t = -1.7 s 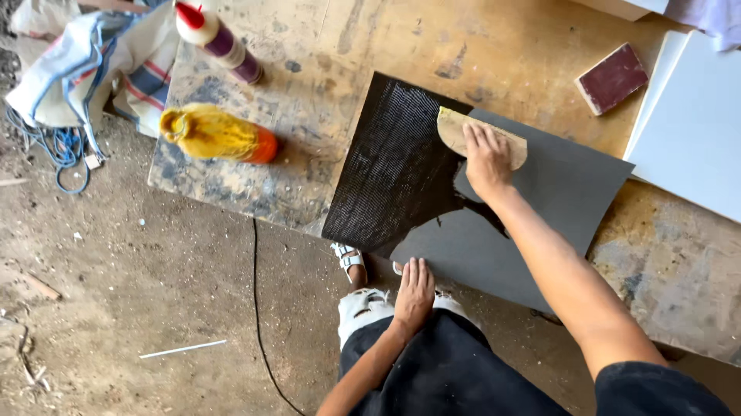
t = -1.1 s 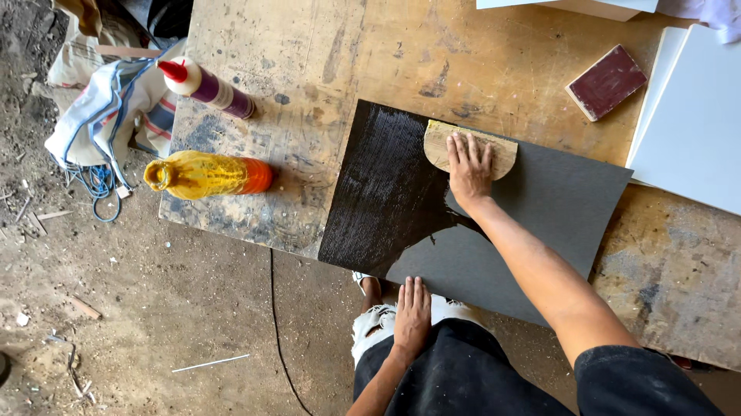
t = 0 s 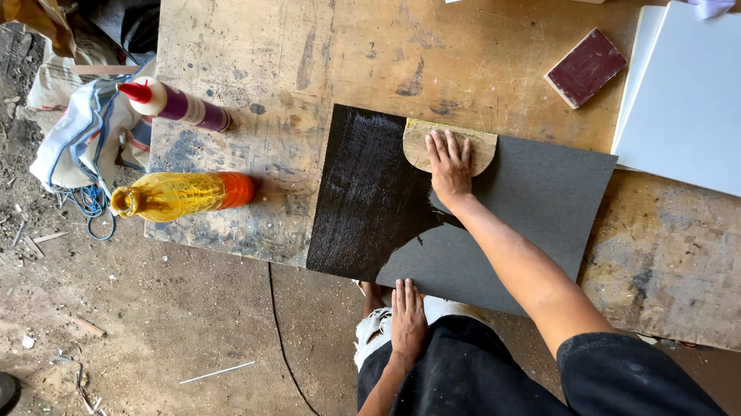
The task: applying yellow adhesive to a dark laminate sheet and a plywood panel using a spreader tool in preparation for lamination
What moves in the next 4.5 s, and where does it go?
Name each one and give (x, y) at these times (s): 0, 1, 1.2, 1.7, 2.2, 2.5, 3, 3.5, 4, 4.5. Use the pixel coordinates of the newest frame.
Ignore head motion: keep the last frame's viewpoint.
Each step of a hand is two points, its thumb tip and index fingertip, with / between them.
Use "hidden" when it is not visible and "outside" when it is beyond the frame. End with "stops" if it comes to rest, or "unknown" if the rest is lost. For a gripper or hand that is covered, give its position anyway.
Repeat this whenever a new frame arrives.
half-round wooden spreader: (449, 148) (440, 166) (418, 214) (372, 312) (494, 178) (499, 160) (496, 159) (495, 159) (495, 158) (481, 191)
left hand: (420, 303)/(415, 284) (421, 308)/(418, 284) (418, 325)/(415, 295) (429, 348)/(428, 331) (470, 323)/(475, 311) (473, 308)/(480, 294) stops
right hand: (438, 156)/(427, 134) (436, 180)/(419, 163) (415, 226)/(400, 209) (380, 328)/(359, 303) (488, 190)/(471, 169) (485, 168)/(476, 149) (482, 163)/(474, 144) (480, 165)/(471, 144) (482, 163)/(471, 144) (480, 204)/(460, 190)

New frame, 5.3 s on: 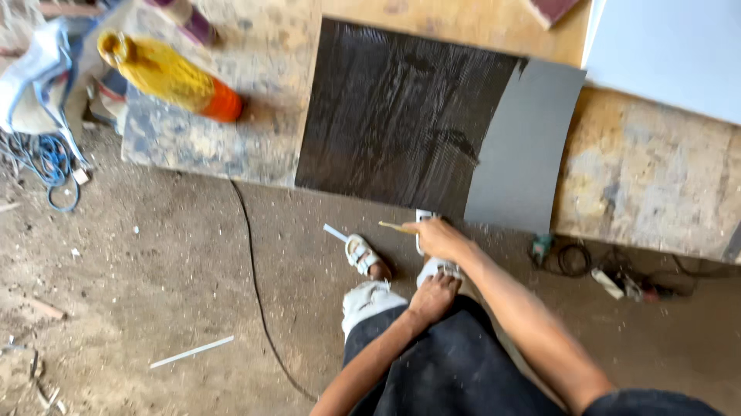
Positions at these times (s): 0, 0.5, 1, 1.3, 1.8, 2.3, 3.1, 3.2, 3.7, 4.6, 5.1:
half-round wooden spreader: (408, 230) (515, 87) (516, 86) (514, 87) (510, 89) (507, 91) (480, 200) (475, 218) (511, 167) (527, 100) (522, 100)
left hand: (454, 287)/(459, 277) (488, 242)/(493, 228) (488, 233)/(493, 215) (487, 230)/(490, 215) (485, 232)/(490, 215) (486, 230)/(491, 213) (428, 275)/(429, 258) (416, 285)/(415, 270) (457, 282)/(464, 268) (508, 247)/(516, 230) (506, 248)/(511, 229)
right hand: (427, 233)/(401, 224) (508, 96)/(492, 78) (502, 92)/(498, 70) (500, 92)/(495, 71) (498, 94)/(492, 72) (498, 97)/(488, 76) (479, 207)/(460, 198) (476, 225)/(457, 214) (530, 187)/(506, 169) (514, 110)/(511, 86) (508, 109)/(506, 85)

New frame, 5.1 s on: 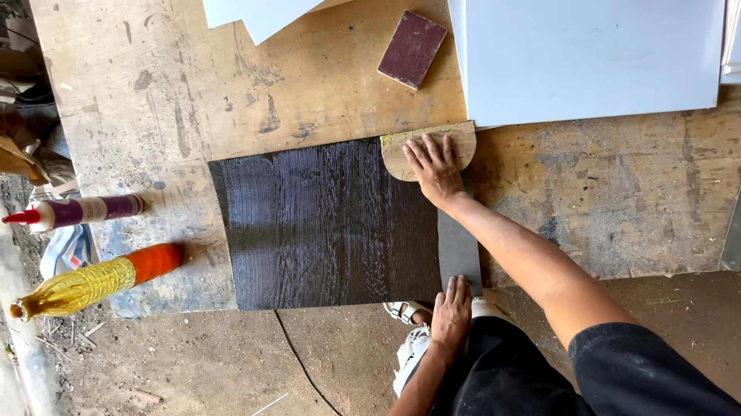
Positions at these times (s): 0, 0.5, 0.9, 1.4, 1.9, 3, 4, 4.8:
half-round wooden spreader: (428, 151) (433, 161) (442, 232) (450, 313) (384, 299) (378, 278) (422, 223) (505, 286)
dark laminate sheet: (347, 222) (347, 222) (347, 222) (347, 222) (347, 222) (346, 228) (360, 218) (372, 231)
left hand: (464, 303)/(467, 279) (465, 302)/(467, 279) (459, 324)/(465, 299) (427, 366)/(424, 352) (441, 309)/(440, 302) (430, 289)/(432, 285) (437, 284)/(436, 280) (419, 293)/(417, 286)
right hand: (420, 162)/(403, 145) (428, 177)/(410, 162) (441, 240)/(424, 234) (452, 328)/(429, 314) (431, 309)/(383, 308) (394, 258)/(374, 277) (426, 223)/(413, 235) (505, 286)/(492, 292)

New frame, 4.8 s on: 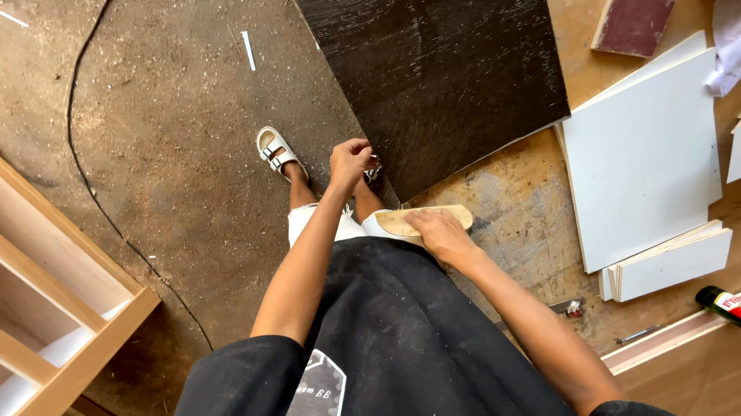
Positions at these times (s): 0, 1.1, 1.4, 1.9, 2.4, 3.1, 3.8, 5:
half-round wooden spreader: (424, 220) (473, 110) (473, 147) (502, 158) (472, 70) (505, 127) (485, 125) (535, 171)
dark laminate sheet: (428, 64) (435, 59) (425, 62) (423, 51) (425, 52) (419, 58) (415, 54) (416, 47)
left hand: (370, 148)/(372, 142) (371, 152)/(372, 148) (367, 154)/(368, 150) (369, 154)/(369, 150) (370, 152)/(369, 147) (367, 156)/(367, 151) (349, 145)/(347, 139) (350, 146)/(350, 138)
right hand: (427, 219)/(408, 212) (473, 121)/(446, 114) (477, 158)/(451, 152) (502, 161)/(476, 159) (479, 87)/(449, 94) (515, 139)/(482, 137) (488, 144)/(460, 131) (548, 181)/(511, 175)

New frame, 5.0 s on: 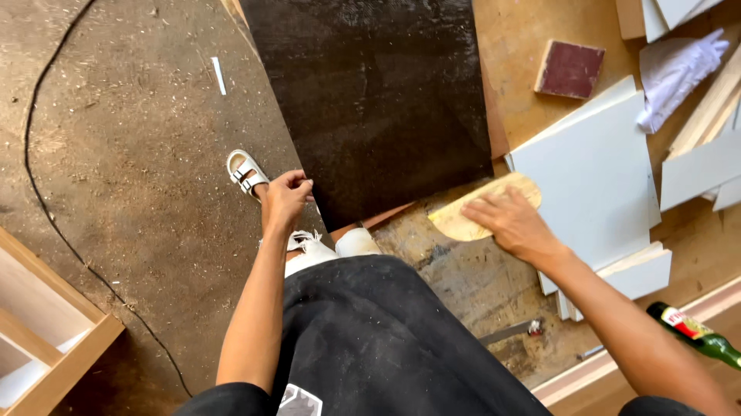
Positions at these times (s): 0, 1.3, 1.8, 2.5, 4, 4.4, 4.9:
half-round wooden spreader: (485, 208) (481, 164) (503, 217) (517, 223) (536, 221) (525, 237) (525, 198)
dark laminate sheet: (370, 92) (353, 83) (374, 64) (371, 67) (371, 67) (368, 64) (368, 74)
left hand: (312, 184)/(311, 176) (332, 197)/(325, 196) (326, 170)/(319, 169) (353, 138)/(354, 131) (287, 142)/(275, 135) (311, 169)/(308, 168) (317, 173)/(315, 178)
right hand: (497, 218)/(464, 212) (468, 182)/(491, 154) (481, 227)/(491, 222) (494, 230)/(520, 223) (520, 235)/(544, 224) (509, 249)/(531, 237) (508, 209)/(519, 201)

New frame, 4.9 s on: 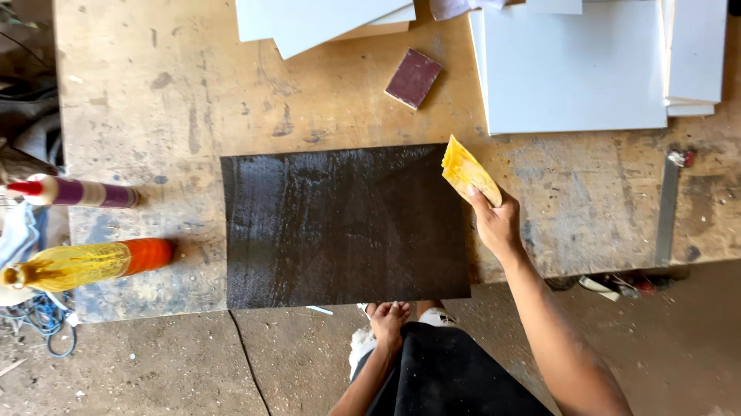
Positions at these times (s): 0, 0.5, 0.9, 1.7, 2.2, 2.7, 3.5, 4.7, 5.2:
half-round wooden spreader: (470, 173) (415, 204) (429, 214) (418, 190) (407, 189) (462, 120) (415, 221) (416, 165) (418, 165)
dark laminate sheet: (345, 226) (343, 227) (343, 227) (341, 223) (341, 227) (343, 230) (321, 228) (340, 227) (339, 228)
left hand: (396, 298)/(399, 301) (396, 295)/(400, 294) (432, 249)/(432, 255) (415, 303)/(411, 311) (418, 298)/(420, 305) (417, 300)/(421, 307) (422, 266)/(425, 257) (362, 309)/(358, 305) (367, 290)/(367, 289)
right hand: (472, 191)/(471, 178) (417, 212)/(408, 214) (445, 211)/(426, 203) (425, 188)/(430, 179) (414, 189)/(424, 169) (469, 121)/(477, 111) (429, 228)/(458, 206) (422, 175)/(410, 154) (421, 174)/(409, 155)

